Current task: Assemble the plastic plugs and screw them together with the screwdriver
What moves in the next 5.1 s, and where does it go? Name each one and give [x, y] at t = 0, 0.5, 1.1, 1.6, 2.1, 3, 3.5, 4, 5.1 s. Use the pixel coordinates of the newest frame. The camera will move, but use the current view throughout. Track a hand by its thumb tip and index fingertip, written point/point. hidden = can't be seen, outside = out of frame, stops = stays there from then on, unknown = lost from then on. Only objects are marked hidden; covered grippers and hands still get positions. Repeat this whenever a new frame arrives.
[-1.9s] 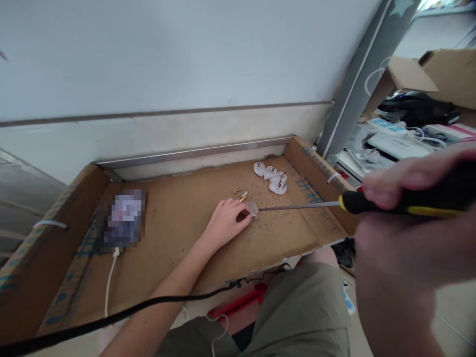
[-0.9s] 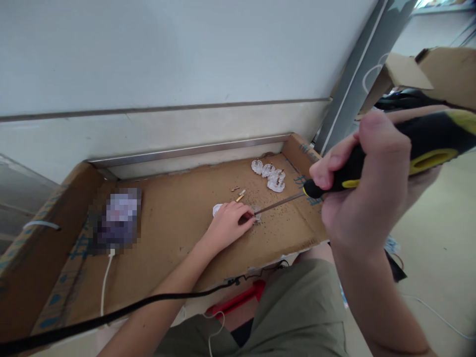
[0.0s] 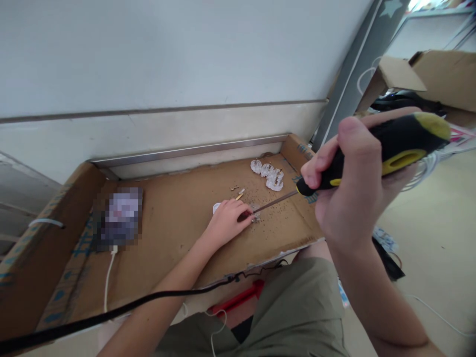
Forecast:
black and yellow screwdriver: [338, 171] [344, 173] [340, 179] [344, 187] [349, 194] [357, 177] [353, 168] [351, 161] [344, 162]
right hand: [345, 123]/[349, 146] [349, 125]/[359, 147] [360, 130]/[369, 147] unknown

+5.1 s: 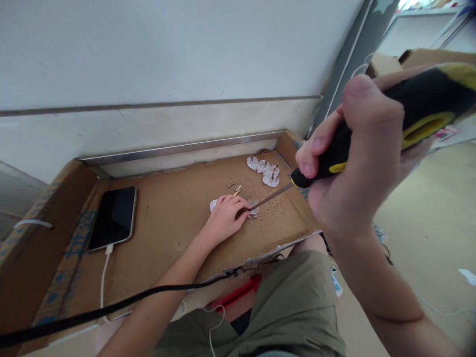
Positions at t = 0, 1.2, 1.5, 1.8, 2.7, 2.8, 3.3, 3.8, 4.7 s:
black and yellow screwdriver: [338, 154] [279, 117] [277, 119] [272, 123] [269, 132] [267, 136] [270, 134] [257, 141] hidden
right hand: [353, 83]/[348, 117] [260, 96]/[260, 80] [263, 116]/[251, 82] [269, 126]/[239, 82] [272, 135]/[253, 93] [237, 109]/[265, 83] [258, 146]/[240, 83] [269, 143]/[218, 83] unknown

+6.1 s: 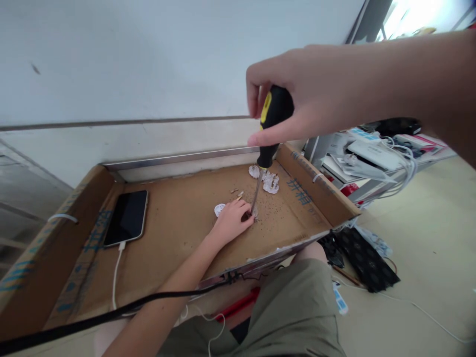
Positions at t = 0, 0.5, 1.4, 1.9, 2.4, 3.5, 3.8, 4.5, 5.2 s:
black and yellow screwdriver: [269, 149] [296, 138] [297, 145] [295, 148] [293, 145] [294, 144] [294, 144] [287, 146] [291, 145]
right hand: [255, 142]/[259, 120] [282, 80]/[291, 118] [289, 96]/[295, 123] [288, 97]/[293, 126] [286, 92]/[290, 124] [286, 87]/[291, 121] [285, 88]/[290, 122] [285, 81]/[291, 124] [297, 75]/[300, 115]

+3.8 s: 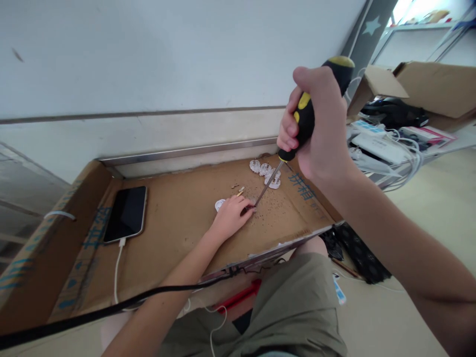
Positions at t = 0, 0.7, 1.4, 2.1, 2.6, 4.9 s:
black and yellow screwdriver: [300, 135] [292, 138] [296, 137] [290, 135] [298, 141] hidden
right hand: [292, 69]/[296, 110] [292, 60]/[296, 112] [306, 53]/[307, 102] [306, 76]/[305, 65] [297, 120]/[298, 102] unknown

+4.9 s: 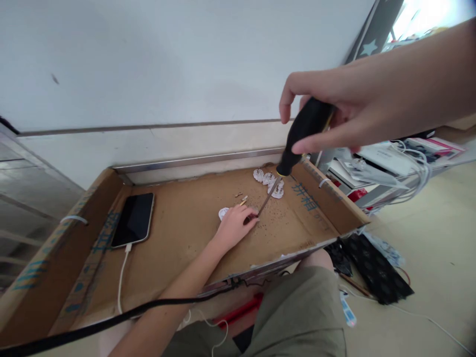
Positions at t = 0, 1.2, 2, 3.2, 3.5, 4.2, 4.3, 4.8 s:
black and yellow screwdriver: hidden [282, 154] [329, 183] [279, 201] stops
translucent plastic plug body: [254, 213] [254, 214] [239, 198] [248, 184] [247, 185] [241, 192] stops
left hand: [257, 220]/[257, 219] [256, 219]/[256, 219] [242, 203]/[242, 201] [233, 197]/[233, 193] [234, 196]/[233, 197] [233, 192]/[237, 189] stops

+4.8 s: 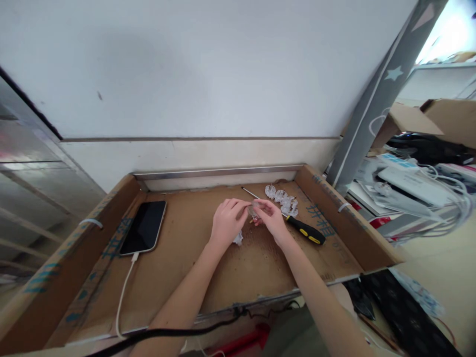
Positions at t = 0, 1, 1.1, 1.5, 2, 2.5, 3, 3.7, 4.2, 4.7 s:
translucent plastic plug body: [254, 208] [263, 203] [263, 203] [262, 204] [260, 206] [252, 209] [253, 208] [263, 201] [262, 201] [255, 204]
left hand: [246, 208]/[250, 206] [254, 222]/[252, 220] [254, 221]/[252, 219] [252, 221]/[253, 220] [245, 219]/[246, 219] [245, 204]/[247, 198] [247, 207]/[248, 204] [255, 216]/[253, 212] [247, 208]/[248, 208] [251, 208]/[253, 205]
right hand: [255, 205]/[253, 202] [268, 198]/[267, 193] [268, 198]/[268, 193] [267, 198]/[267, 195] [266, 199]/[265, 196] [255, 207]/[250, 202] [256, 207]/[251, 201] [268, 197]/[264, 194] [265, 199]/[262, 195] [256, 206]/[253, 199]

